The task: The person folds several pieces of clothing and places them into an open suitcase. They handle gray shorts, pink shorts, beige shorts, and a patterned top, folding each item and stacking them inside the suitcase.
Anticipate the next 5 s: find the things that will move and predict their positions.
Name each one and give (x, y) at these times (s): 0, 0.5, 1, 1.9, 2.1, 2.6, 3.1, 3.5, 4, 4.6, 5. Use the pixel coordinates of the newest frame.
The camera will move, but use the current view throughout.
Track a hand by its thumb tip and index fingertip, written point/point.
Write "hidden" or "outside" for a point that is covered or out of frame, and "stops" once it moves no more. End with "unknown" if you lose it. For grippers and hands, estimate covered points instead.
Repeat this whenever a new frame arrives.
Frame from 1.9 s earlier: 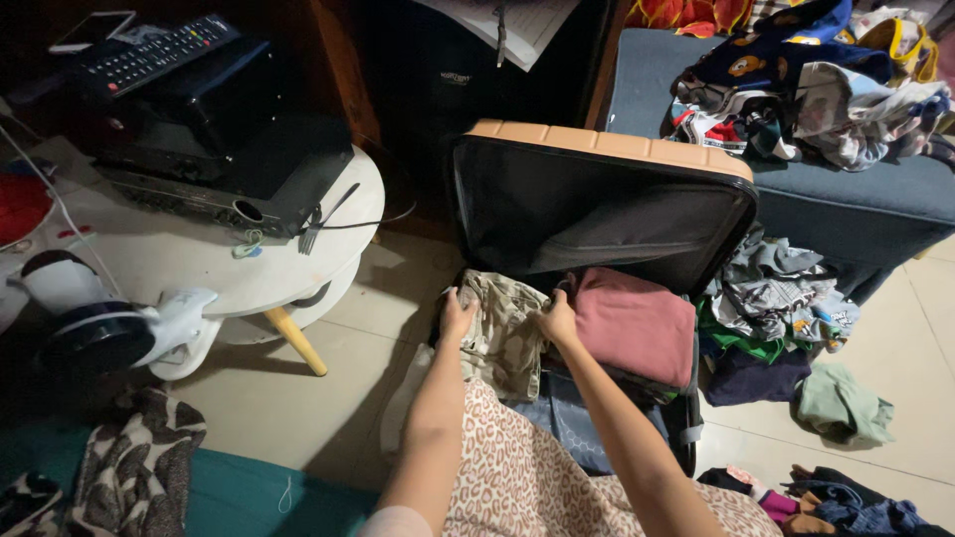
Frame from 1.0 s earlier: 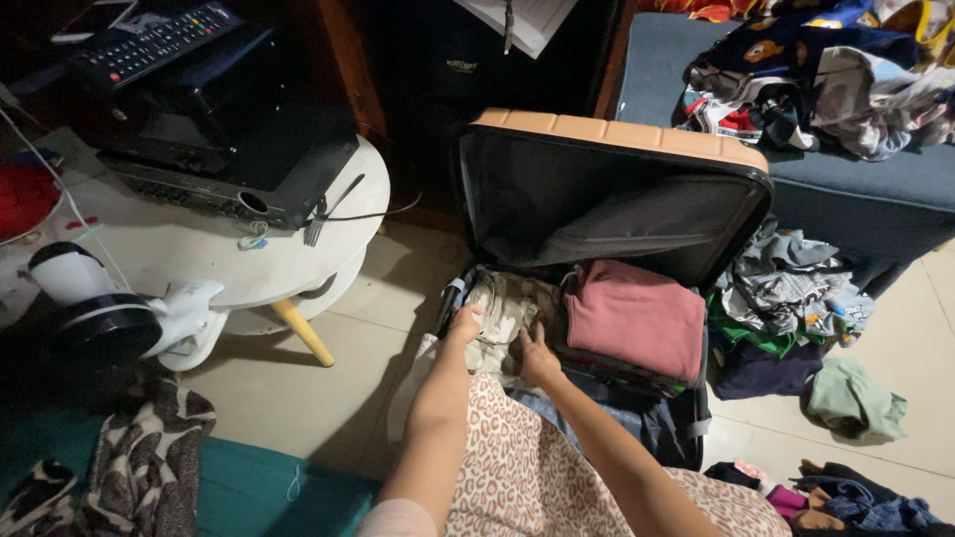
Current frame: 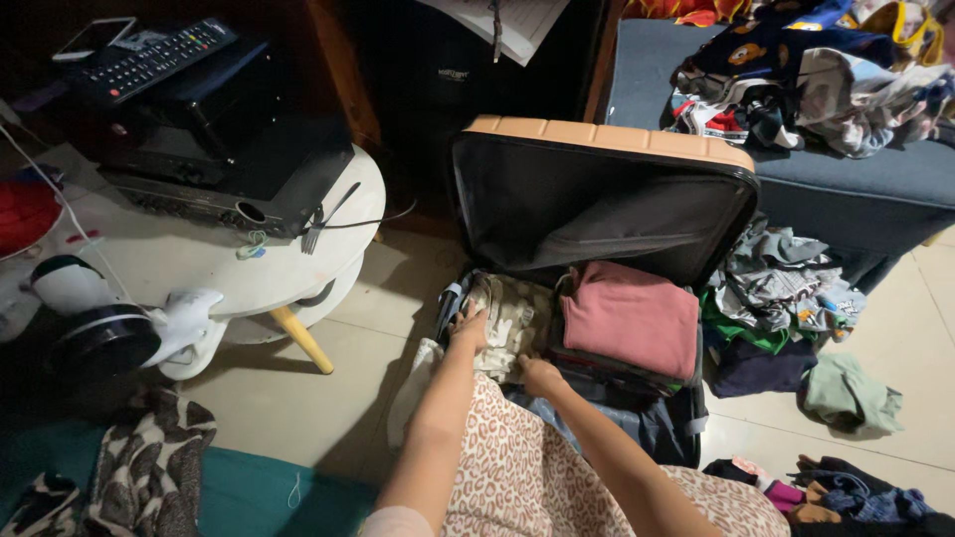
beige camouflage shorts: (507, 324) (527, 346) (541, 352) stops
gray printed sleeveless jersey: (776, 289) (776, 289) (776, 289) (787, 286) (791, 287) (794, 281) (796, 307) (689, 353) (634, 340) (628, 343) (639, 339)
left hand: (481, 346)/(487, 307) (519, 311)/(521, 280) (592, 358)/(606, 328) (584, 348)/(596, 324) (584, 348)/(597, 323) (586, 350)/(598, 326) (590, 352)/(603, 330) (632, 379)/(624, 310) (618, 305)/(626, 280) (588, 247)/(596, 248) (575, 223)/(582, 226)
right hand: (521, 375)/(519, 357) (539, 386)/(528, 359) (652, 369)/(644, 346) (734, 318)/(747, 297) (748, 305)/(758, 299) (880, 268)/(869, 253) outside (799, 262)/(791, 219) (652, 305)/(649, 267) (693, 307)/(689, 290) (713, 305)/(718, 282)

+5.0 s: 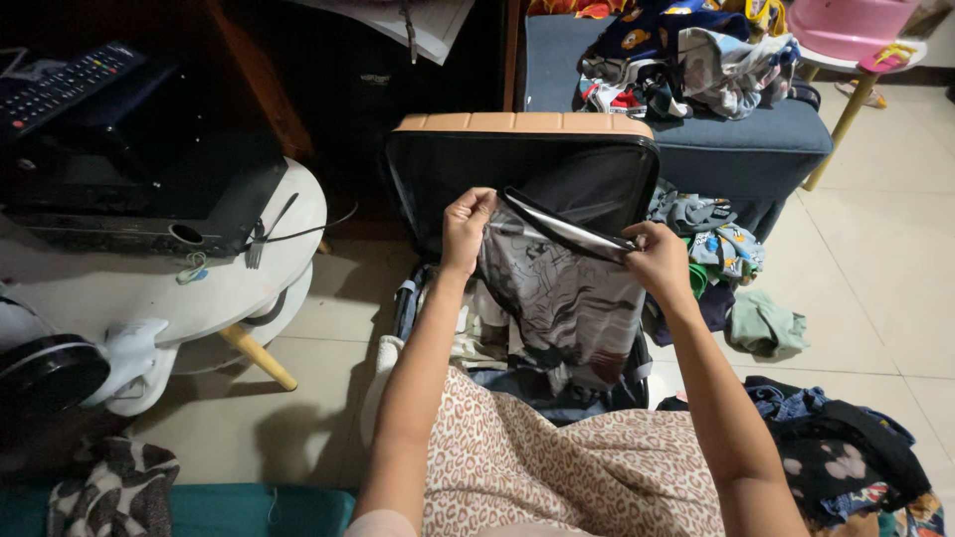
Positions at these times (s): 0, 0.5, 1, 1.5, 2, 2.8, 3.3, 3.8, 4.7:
gray printed sleeveless jersey: (569, 295) (562, 301) (590, 313) (595, 304) (603, 299) (606, 298) (606, 301) (610, 297) (586, 320)
left hand: (493, 196)/(500, 198) (493, 230)/(493, 224) (501, 311)/(510, 301) (470, 293)/(473, 291) (481, 304)/(478, 287) (468, 318)/(480, 303) (483, 314)/(486, 290) (472, 300)/(470, 298) (518, 346)/(522, 332)
right hand: (626, 253)/(627, 232) (650, 254)/(637, 239) (685, 230)/(680, 201) (724, 217)/(725, 194) (713, 203)/(712, 196) (715, 216)/(708, 202) (712, 217)/(708, 204) (712, 213)/(710, 204) (632, 214)/(624, 204)

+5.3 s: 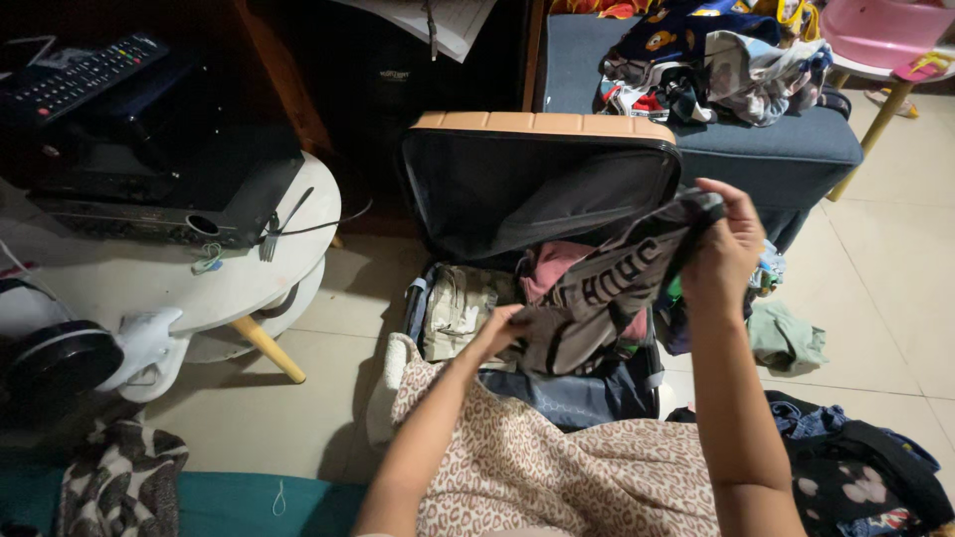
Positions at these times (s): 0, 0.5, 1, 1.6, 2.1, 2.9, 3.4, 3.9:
gray printed sleeveless jersey: (601, 298) (604, 302) (596, 306) (598, 306) (594, 298) (625, 310) (595, 348) (567, 344)
left hand: (532, 329)/(540, 314) (474, 283)/(479, 281) (465, 294)/(477, 287) (480, 313)/(492, 293) (467, 290)/(466, 285) (499, 344)/(515, 334) (580, 299)/(586, 267) (598, 290)/(594, 285)
right hand: (709, 199)/(707, 182) (749, 227)/(753, 213) (721, 224)/(719, 210) (707, 208)/(702, 201) (726, 212)/(720, 208) (711, 231)/(695, 207) (630, 277)/(605, 264) (612, 278)/(608, 283)

